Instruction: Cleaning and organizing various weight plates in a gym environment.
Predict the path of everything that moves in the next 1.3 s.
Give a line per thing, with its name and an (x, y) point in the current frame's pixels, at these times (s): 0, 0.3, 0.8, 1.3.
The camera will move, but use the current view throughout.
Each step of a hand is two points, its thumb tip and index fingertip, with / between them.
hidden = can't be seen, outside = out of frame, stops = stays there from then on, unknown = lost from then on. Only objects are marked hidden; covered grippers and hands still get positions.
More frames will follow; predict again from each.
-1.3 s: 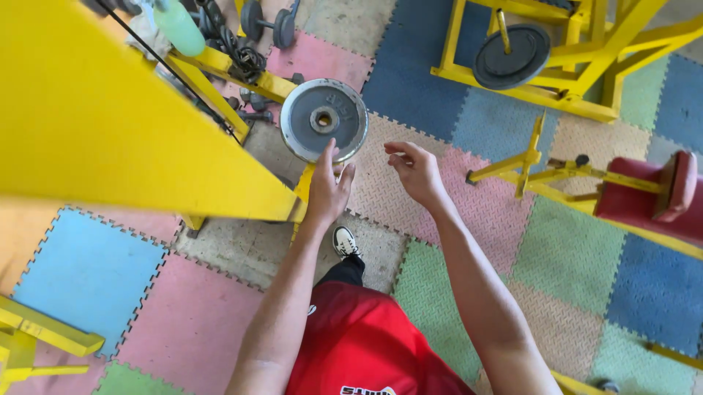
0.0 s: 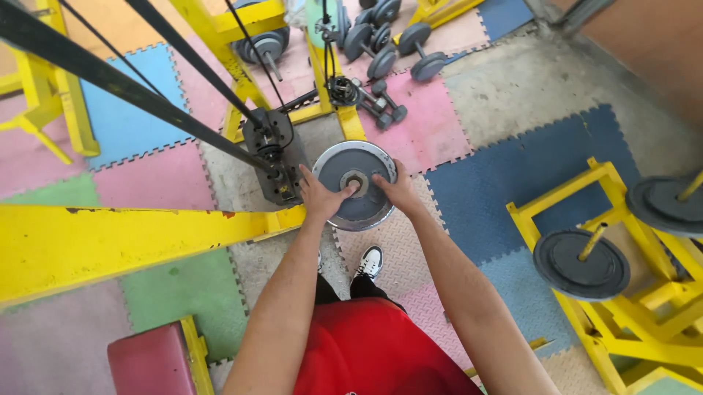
left hand: (354, 189)/(298, 165) (347, 189)/(309, 175) stops
right hand: (373, 177)/(394, 157) (375, 167)/(388, 168) (375, 168)/(385, 170) (381, 164)/(393, 163)

